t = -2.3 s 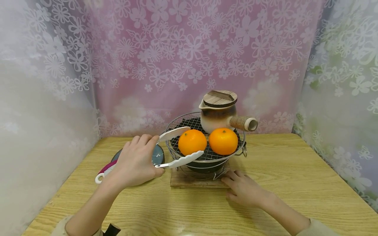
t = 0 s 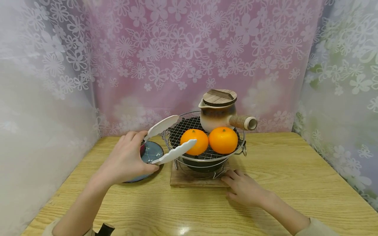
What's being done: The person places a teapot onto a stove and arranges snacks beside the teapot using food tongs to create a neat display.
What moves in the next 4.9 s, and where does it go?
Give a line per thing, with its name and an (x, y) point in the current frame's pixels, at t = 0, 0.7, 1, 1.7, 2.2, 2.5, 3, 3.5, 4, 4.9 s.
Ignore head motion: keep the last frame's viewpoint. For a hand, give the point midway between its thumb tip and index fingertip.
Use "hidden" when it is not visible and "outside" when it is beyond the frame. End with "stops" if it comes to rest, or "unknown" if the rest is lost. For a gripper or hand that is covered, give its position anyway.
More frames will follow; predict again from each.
white-tipped metal food tongs: (149, 152) (131, 144) (124, 145) (115, 152) (111, 158) (110, 160) (110, 163) (109, 165) stops
purple sweet potato: (142, 149) (142, 149) (142, 149) (142, 149) (142, 149) (142, 149) (142, 149) (142, 149) (142, 149) (123, 157)
left hand: (157, 149) (138, 143) (131, 144) (122, 152) (117, 161) (117, 164) (116, 167) (114, 169) stops

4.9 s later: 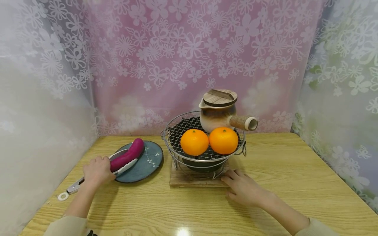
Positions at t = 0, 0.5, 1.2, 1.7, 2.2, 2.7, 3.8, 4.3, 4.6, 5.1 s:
white-tipped metal food tongs: (109, 167) (110, 166) (112, 163) (112, 161) (112, 156) (115, 151) (118, 140) (121, 135) (125, 132) (133, 128)
purple sweet potato: (126, 157) (127, 156) (129, 153) (130, 151) (131, 146) (135, 141) (139, 130) (143, 125) (146, 122) (155, 119)
left hand: (114, 171) (116, 171) (118, 169) (118, 167) (119, 162) (122, 157) (126, 145) (129, 141) (132, 137) (140, 134)

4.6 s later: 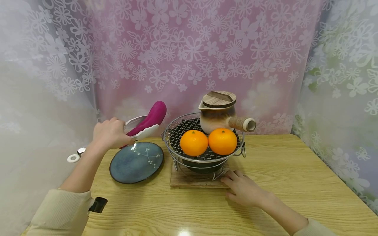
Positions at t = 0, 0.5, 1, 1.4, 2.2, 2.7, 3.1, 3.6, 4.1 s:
white-tipped metal food tongs: (126, 132) (134, 129) (144, 126) (151, 124) (162, 121) (167, 118) (169, 117) (171, 120) (173, 122)
purple sweet potato: (146, 123) (155, 120) (163, 118) (169, 117) (178, 119) (182, 119) (183, 119) (183, 121) (183, 123)
left hand: (133, 138) (141, 134) (150, 132) (154, 130) (166, 126) (172, 123) (174, 120) (178, 122) (180, 124)

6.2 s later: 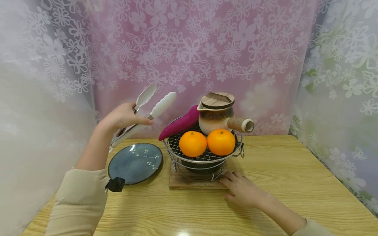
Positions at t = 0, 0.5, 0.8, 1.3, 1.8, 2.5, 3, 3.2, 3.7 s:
white-tipped metal food tongs: (139, 118) (126, 127) (121, 137) (117, 160) (118, 176) (133, 196) (138, 200) (139, 200) (142, 199)
left hand: (152, 117) (140, 125) (135, 136) (130, 155) (130, 173) (142, 193) (146, 198) (147, 198) (150, 197)

